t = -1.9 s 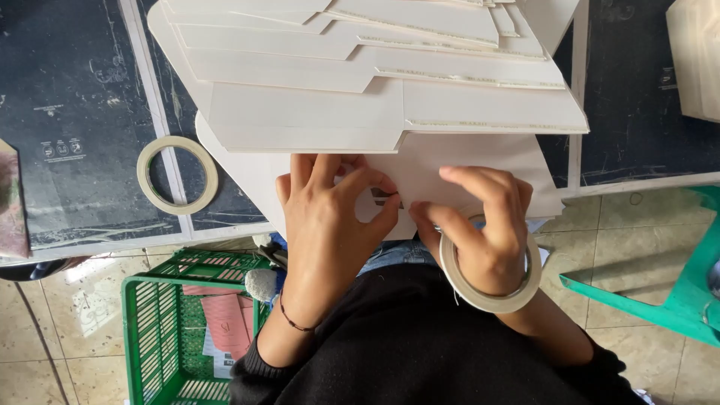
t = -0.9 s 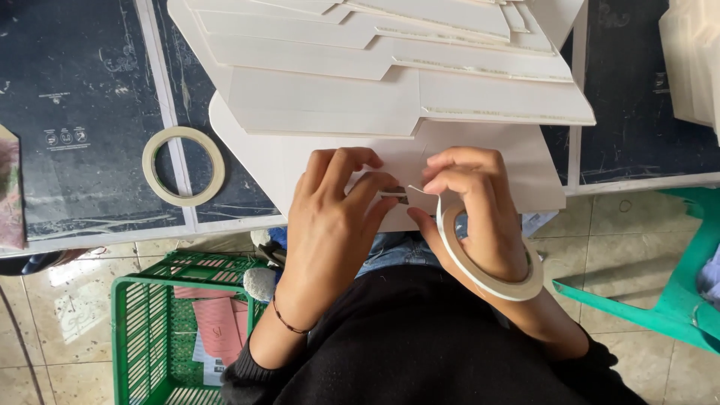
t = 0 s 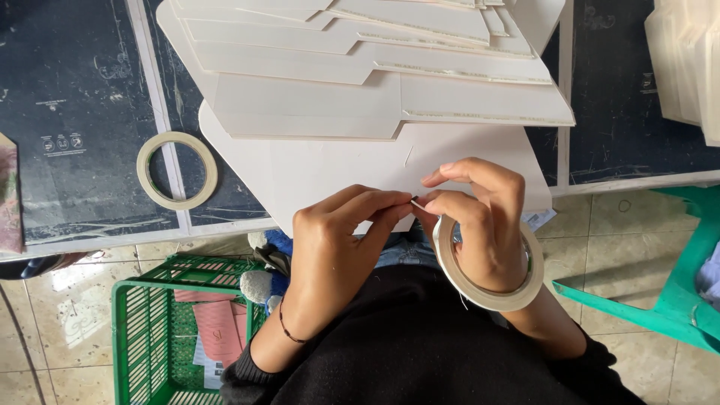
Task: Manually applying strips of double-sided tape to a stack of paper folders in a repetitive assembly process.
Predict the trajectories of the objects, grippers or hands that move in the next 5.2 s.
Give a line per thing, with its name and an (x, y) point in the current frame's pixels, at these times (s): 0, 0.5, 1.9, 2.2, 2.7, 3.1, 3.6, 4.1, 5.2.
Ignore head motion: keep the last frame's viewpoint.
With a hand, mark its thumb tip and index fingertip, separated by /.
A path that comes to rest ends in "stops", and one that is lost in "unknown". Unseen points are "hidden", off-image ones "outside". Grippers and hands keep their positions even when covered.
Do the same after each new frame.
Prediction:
white double-sided tape roll: (488, 261) (484, 271) (563, 239) (607, 234) (625, 235) (617, 233) (573, 219) (563, 264) (471, 218)
small metal cutter blade: (413, 200) (410, 197) hidden hidden (369, 177) (373, 176) (366, 64) (365, 202) (351, 100)
white paper folder: (382, 106) (382, 106) (382, 106) (382, 106) (382, 106) (382, 106) (377, 102) (369, 155) (374, 81)
left hand: (402, 203)/(408, 199) (400, 202)/(406, 186) (380, 190)/(383, 171) (385, 203)/(382, 174) (401, 234)/(363, 182) (411, 224)/(364, 173) (294, 88)/(354, 44) (351, 189)/(360, 189) (383, 169)/(345, 95)
right hand: (420, 192)/(431, 198) (432, 201)/(435, 215) (526, 173)/(530, 167) (575, 168)/(599, 158) (579, 159)/(619, 158) (568, 157)/(609, 159) (480, 136)/(517, 122) (481, 180)/(481, 183) (380, 165)/(409, 131)

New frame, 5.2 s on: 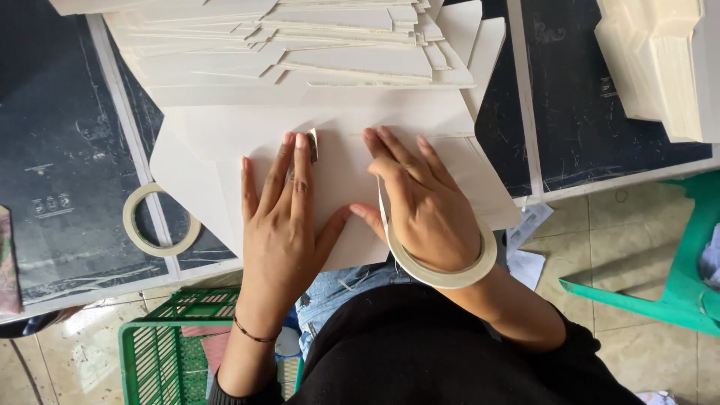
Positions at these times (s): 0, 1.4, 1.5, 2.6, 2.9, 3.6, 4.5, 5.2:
white double-sided tape roll: (441, 245) (464, 209) (478, 208) (585, 262) (589, 263) (557, 288) (469, 278) (588, 248)
small metal cutter blade: (312, 146) (316, 149) (317, 149) (426, 185) (445, 185) (415, 143) (339, 153) (356, 161)
white paper folder: (332, 126) (294, 110) (293, 110) (312, 102) stops
white paper folder: hidden hidden hidden (319, 176) (326, 174) (328, 164) (315, 149) (315, 149)
left hand: (352, 205)/(304, 143) (349, 203)/(309, 142) (349, 202)/(309, 142) (418, 230)/(427, 174) (432, 232)/(446, 175) (361, 162)/(412, 131) (379, 224)/(334, 147) (373, 228)/(354, 149)
right hand: (349, 201)/(371, 168) (381, 158)/(406, 121) (396, 153)/(430, 138) (488, 209)/(521, 179) (508, 197)/(523, 189) (468, 253)/(483, 210) (393, 223)/(400, 227) (510, 198)/(526, 202)

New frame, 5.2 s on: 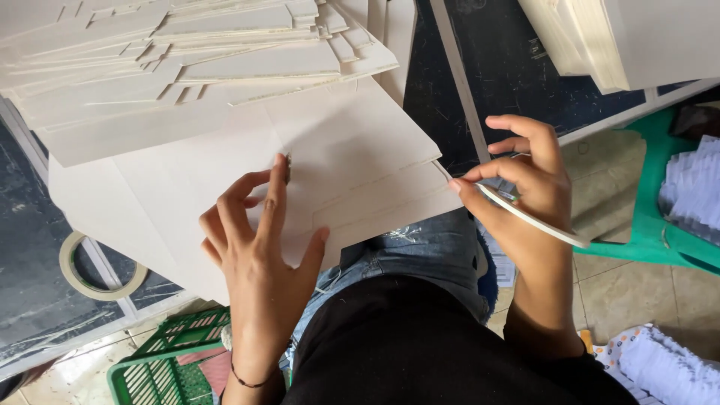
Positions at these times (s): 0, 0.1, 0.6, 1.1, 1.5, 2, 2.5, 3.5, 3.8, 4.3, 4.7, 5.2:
white double-sided tape roll: (531, 216) (528, 215) (561, 218) (512, 202) (499, 207) (495, 263) (413, 264) (563, 232) (567, 218) (521, 200) (503, 196) (503, 238)
small metal cutter blade: (287, 169) (313, 158) (357, 158) (306, 132) (398, 174) (285, 141) (269, 170) (427, 184) (346, 157) (277, 116) (361, 170) (370, 162)
white paper folder: (248, 163) (248, 163) (261, 163) (237, 155) (240, 166) (234, 157) (227, 156) (235, 165) (237, 166) (214, 130) stops
white paper folder: (304, 225) (304, 225) (288, 226) (270, 203) (265, 221) (275, 204) (255, 201) (262, 215) (263, 218) (234, 169) (226, 165) (224, 164)
white paper folder: hidden hidden hidden (308, 223) (308, 223) (308, 223) (308, 223) (291, 233) (295, 225) (264, 196) (249, 194) (245, 206)
left hand: (321, 232)/(279, 157) (344, 225)/(307, 148) (392, 224)/(347, 148) (251, 177)/(291, 124) (369, 203)/(393, 160) (280, 206)/(271, 135) (323, 231)/(257, 164) (411, 237)/(421, 181) (371, 217)/(335, 147) (229, 158)/(261, 110) (333, 215)/(353, 162) (331, 211)/(368, 151)
right hand: (452, 178)/(467, 181) (452, 180)/(467, 183) (468, 150)/(495, 161) (437, 160)/(445, 162) (437, 160)/(438, 164) (424, 203)/(418, 196) (335, 219)/(340, 227) (473, 172)/(505, 182) (468, 146)/(500, 158) (436, 146)/(450, 147) (437, 153)/(436, 157) (432, 188)/(430, 184)

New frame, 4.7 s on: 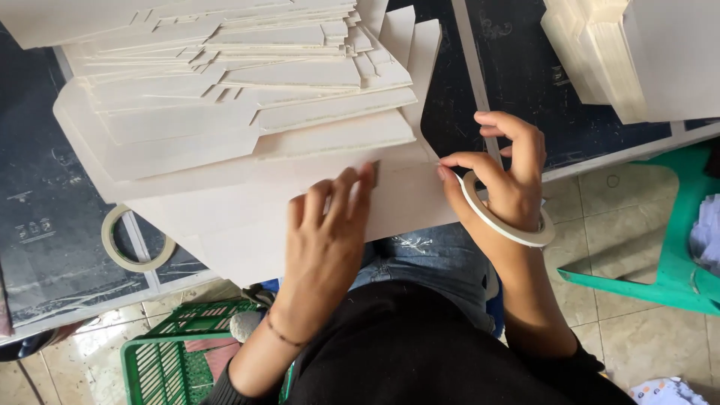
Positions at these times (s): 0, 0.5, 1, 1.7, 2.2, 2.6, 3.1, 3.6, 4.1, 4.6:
white double-sided tape roll: (506, 210) (500, 248) (416, 263) (530, 227) (515, 230) (510, 233) (503, 234) (487, 272) (438, 271) (554, 247)
small metal cutter blade: (374, 173) (382, 166) (309, 174) (335, 169) (339, 142) (416, 190) (396, 184) (371, 168) (325, 178) (356, 176)
white paper folder: (253, 155) (251, 154) (249, 148) (249, 148) (232, 129) stops
white paper folder: (270, 186) (265, 196) (270, 185) (270, 185) (248, 163) (241, 154) stops
white paper folder: (276, 236) (276, 236) (276, 236) (276, 236) (273, 198) (276, 195) (273, 200) (259, 203) (271, 188) (271, 188)
left hand: (344, 213)/(367, 165) (343, 208)/(382, 156) (328, 225)/(303, 167) (355, 225)/(333, 162) (277, 190)/(328, 135) (386, 210)/(409, 178) (371, 211)/(390, 173) (341, 202)/(370, 157) (353, 237)/(319, 171) (371, 235)/(354, 169)
right hand: (447, 164)/(445, 168) (438, 195)/(435, 191) (353, 225)/(352, 230) (457, 187)/(471, 193) (442, 181)/(454, 186) (447, 174)/(448, 171) (449, 178)/(448, 183) (416, 233)/(421, 230) (370, 236)/(375, 239) (481, 201)/(497, 209)

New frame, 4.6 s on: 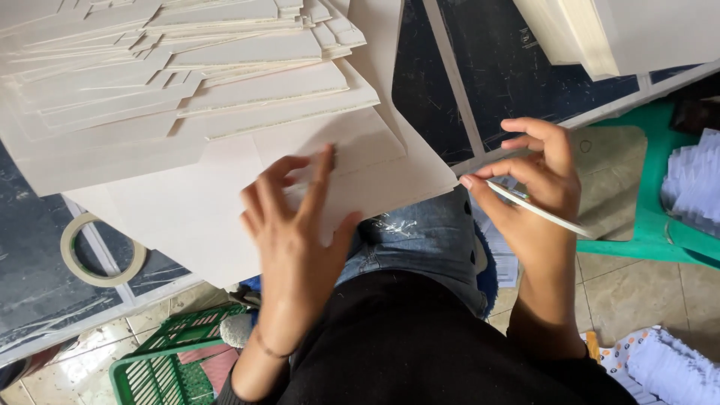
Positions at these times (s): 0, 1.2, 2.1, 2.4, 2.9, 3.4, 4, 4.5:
white double-sided tape roll: (540, 209) (491, 243) (500, 227) (538, 210) (534, 214) (500, 205) (486, 220) (450, 249)
small metal cutter blade: (332, 158) (418, 160) (307, 166) (334, 158) (333, 153) (377, 173) (399, 170) (328, 157)
white paper folder: (242, 180) (205, 139) (205, 137) (205, 137) (197, 137) hidden hidden hidden
white paper folder: (276, 214) (255, 193) (242, 182) (242, 182) (243, 176) (214, 141) stops
white paper folder: hidden (284, 216) (284, 216) (284, 216) (277, 205) (260, 189) (252, 195) (242, 194)
left hand: (355, 219)/(329, 149) (396, 178)/(412, 146) (327, 224)/(301, 159) (351, 216)/(331, 147) (281, 212)/(323, 144) (352, 207)/(368, 165) (369, 193)/(391, 158) (319, 210)/(322, 147)
right hand: (464, 172)/(480, 178) (438, 197)/(434, 195) (425, 194)/(441, 188) (463, 174)/(478, 179) (453, 173)/(476, 181) (434, 167)/(436, 169) (433, 169)/(433, 169) (377, 223)/(375, 215)

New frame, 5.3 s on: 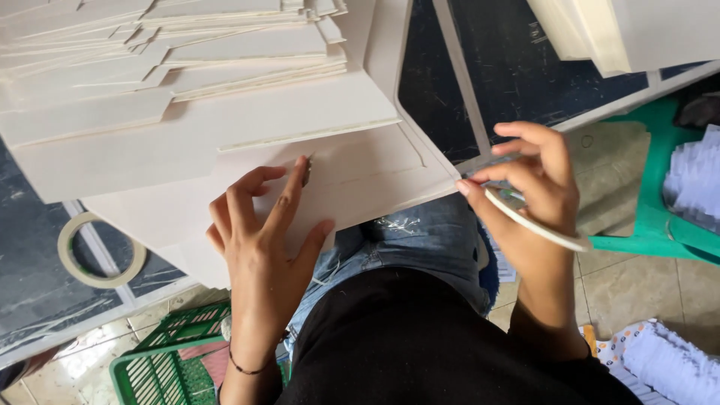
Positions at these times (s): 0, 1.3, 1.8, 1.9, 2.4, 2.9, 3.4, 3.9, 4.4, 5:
white double-sided tape roll: (538, 220) (503, 214) (497, 220) (496, 239) (425, 250) (525, 222) (556, 218) (506, 195) (503, 239) (428, 249)
small metal cutter blade: (307, 171) (423, 160) (420, 165) (436, 157) (323, 165) (324, 170) (413, 168) (366, 152) (423, 154) (321, 167)
white paper folder: (214, 137) (192, 112) (188, 105) (188, 105) (188, 105) (188, 105) hidden hidden hidden hidden
white paper folder: (259, 180) (224, 144) (222, 143) (225, 141) (225, 141) (225, 141) (223, 139) (193, 105) (187, 108) (187, 108)
white paper folder: (298, 214) (268, 190) (262, 196) (259, 196) (265, 182) (265, 182) (265, 194) (231, 151) (219, 150) (223, 145)
white paper folder: hidden (277, 246) (277, 246) (277, 246) (277, 246) (277, 246) (295, 225) (260, 203) (264, 201) (270, 189)
left hand: (327, 224)/(305, 162) (387, 186)/(416, 150) (379, 191)/(413, 152) (400, 184)/(431, 147) (322, 216)/(317, 159) (332, 219)/(321, 162) (406, 220)/(410, 157) (319, 186)/(365, 142) (395, 179)/(417, 140) (337, 215)/(314, 160)
right hand: (462, 177)/(476, 181) (445, 165)/(441, 170) (443, 170)/(444, 172) (448, 186)/(443, 185) (350, 228)/(356, 231) (453, 178)/(472, 180) (481, 168)/(502, 178) (441, 151)/(440, 153) (446, 186)/(448, 183) (348, 220)/(354, 219)

